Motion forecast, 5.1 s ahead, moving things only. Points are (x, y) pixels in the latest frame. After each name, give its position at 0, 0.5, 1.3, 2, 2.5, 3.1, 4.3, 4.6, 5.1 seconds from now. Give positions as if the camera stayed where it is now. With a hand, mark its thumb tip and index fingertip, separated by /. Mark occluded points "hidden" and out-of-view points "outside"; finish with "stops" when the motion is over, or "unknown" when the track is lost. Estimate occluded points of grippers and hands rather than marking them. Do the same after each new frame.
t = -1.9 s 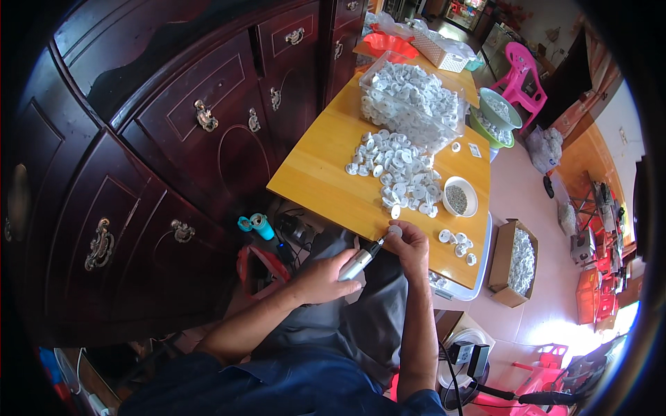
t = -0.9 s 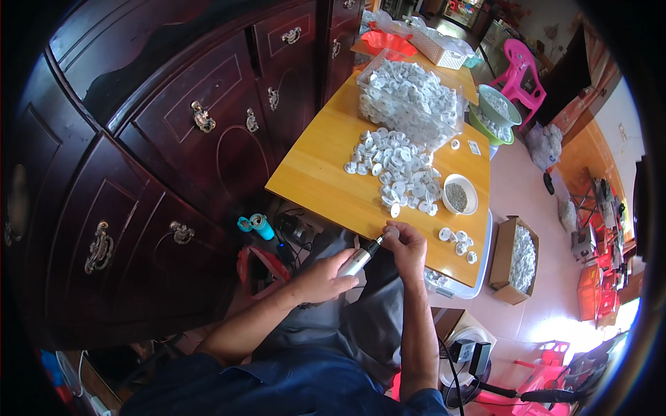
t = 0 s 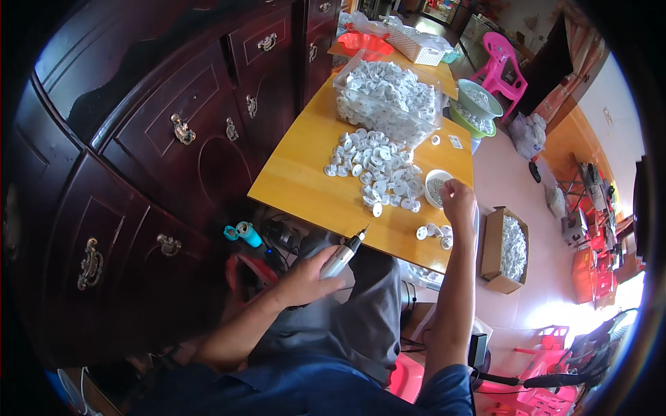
round white plastic cap: hidden hidden hidden hidden (386, 209) (376, 218) (370, 222) stops
right hand: (444, 190)/(446, 186) (435, 191)/(434, 190) (380, 214)/(379, 213) (383, 219)/(382, 215) (378, 213)/(385, 202) (371, 218)/(372, 211) (365, 224)/(366, 214) (365, 228)/(367, 218) (363, 228)/(363, 219)

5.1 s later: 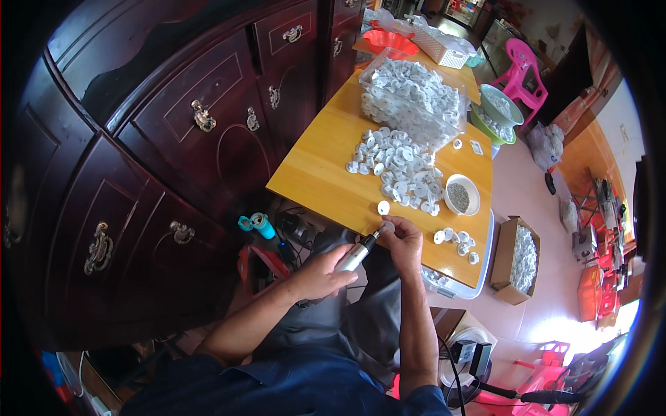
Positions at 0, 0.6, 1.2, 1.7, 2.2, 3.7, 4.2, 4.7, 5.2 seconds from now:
silver electric screwdriver: (354, 257) (353, 258) (352, 256) (352, 254) (354, 256) (346, 243) (345, 243) (322, 231) (327, 236)
left hand: (356, 277)/(359, 250) (355, 281)/(358, 249) (353, 280)/(355, 248) (354, 278)/(355, 246) (355, 279)/(357, 247) (351, 267)/(350, 234) (351, 266)/(347, 234) (335, 244)/(327, 217) (338, 248)/(332, 222)
right hand: (382, 228)/(382, 219) (430, 235)/(432, 227) (461, 216)/(466, 213) (453, 199)/(454, 196) (460, 189)/(459, 184) (393, 204)/(392, 201) (383, 209)/(386, 201) (388, 212)/(390, 202) (376, 215)/(377, 210)

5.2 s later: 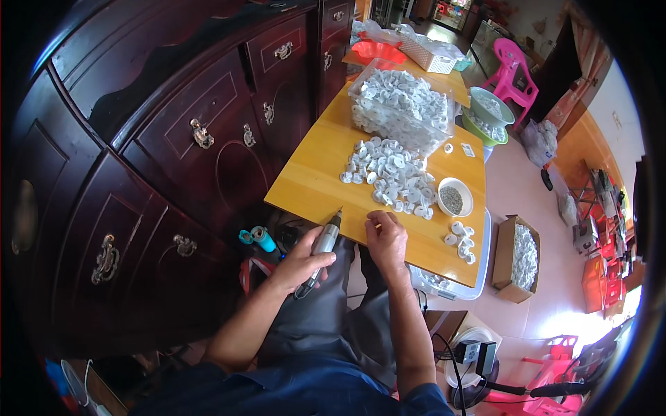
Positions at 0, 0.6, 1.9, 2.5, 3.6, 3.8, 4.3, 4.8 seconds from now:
silver electric screwdriver: (325, 244) (334, 246) (348, 254) (348, 255) (349, 260) (348, 259) (346, 258) (349, 263)
left hand: (335, 256)/(329, 231) (340, 261)/(338, 230) (348, 283)/(354, 242) (347, 283)/(355, 242) (347, 283)/(349, 237) (347, 283)/(349, 237) (348, 282)/(352, 242) (348, 283)/(357, 241)
right hand: (372, 222)/(372, 218) (366, 203)/(359, 200) (387, 207)/(389, 204) (389, 209)/(390, 206) (385, 214)/(386, 209) (385, 215)/(386, 209) (383, 213)/(384, 207) (389, 220)/(385, 222)

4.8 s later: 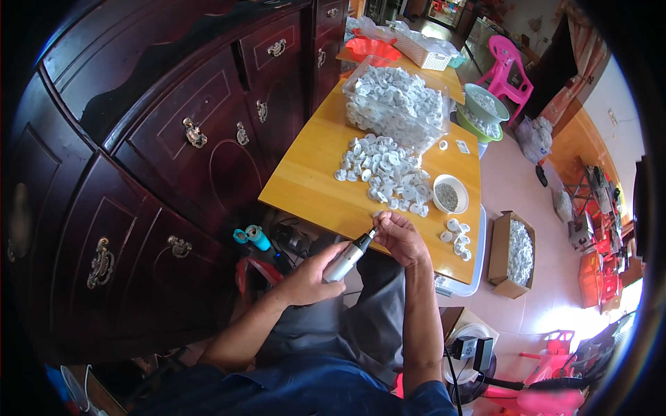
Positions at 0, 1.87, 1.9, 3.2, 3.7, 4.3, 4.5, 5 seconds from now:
round white plastic cap: hidden (377, 222) (377, 222) (375, 225) (375, 227) (376, 228) (376, 228) (407, 236)
left hand: (343, 281)/(352, 240) (344, 281)/(346, 243) (344, 281)/(346, 243) (344, 280)/(346, 250) (346, 278)/(350, 251) stops
right hand: (384, 218)/(380, 219) (373, 222)/(373, 215) (373, 222)/(373, 215) (372, 226)/(374, 218) (373, 229)/(374, 220) (373, 228)/(375, 222) (372, 229)/(373, 222) (404, 230)/(405, 226)

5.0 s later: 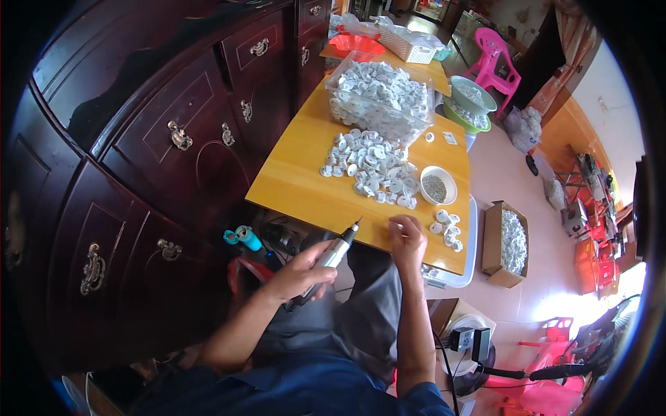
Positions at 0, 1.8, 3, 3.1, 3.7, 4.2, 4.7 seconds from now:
right hand: (393, 224)/(394, 219) (394, 178)/(408, 170) (425, 185)/(428, 184) (427, 192)/(429, 192) (419, 195)/(422, 193) (422, 189)/(426, 187) (424, 186)/(423, 181)

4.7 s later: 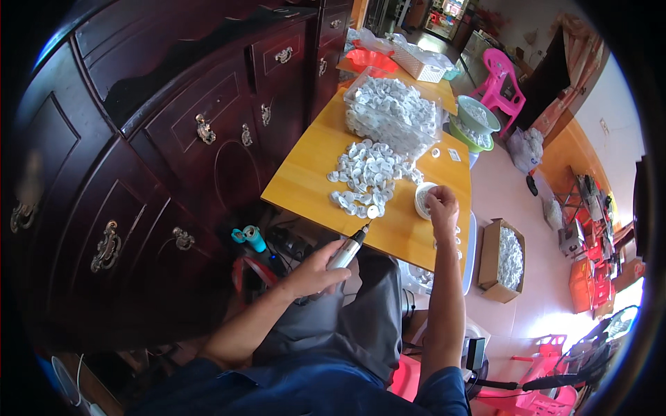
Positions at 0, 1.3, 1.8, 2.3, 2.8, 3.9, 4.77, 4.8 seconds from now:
round white plastic cap: (373, 212) (373, 212) (371, 215) (379, 217) (372, 222) (370, 224) (418, 231) (425, 230)
left hand: (349, 274)/(351, 245) (346, 275)/(349, 242) (342, 268)/(341, 236) (346, 274)/(344, 241) (345, 276)/(344, 243) (344, 273)/(346, 246) stops
right hand: (427, 196)/(426, 192) (381, 214)/(378, 209) (368, 215)/(376, 210) (376, 218)/(378, 211) (369, 224)/(371, 214) (367, 228)/(368, 217) (417, 232)/(423, 221) (424, 234)/(432, 222)

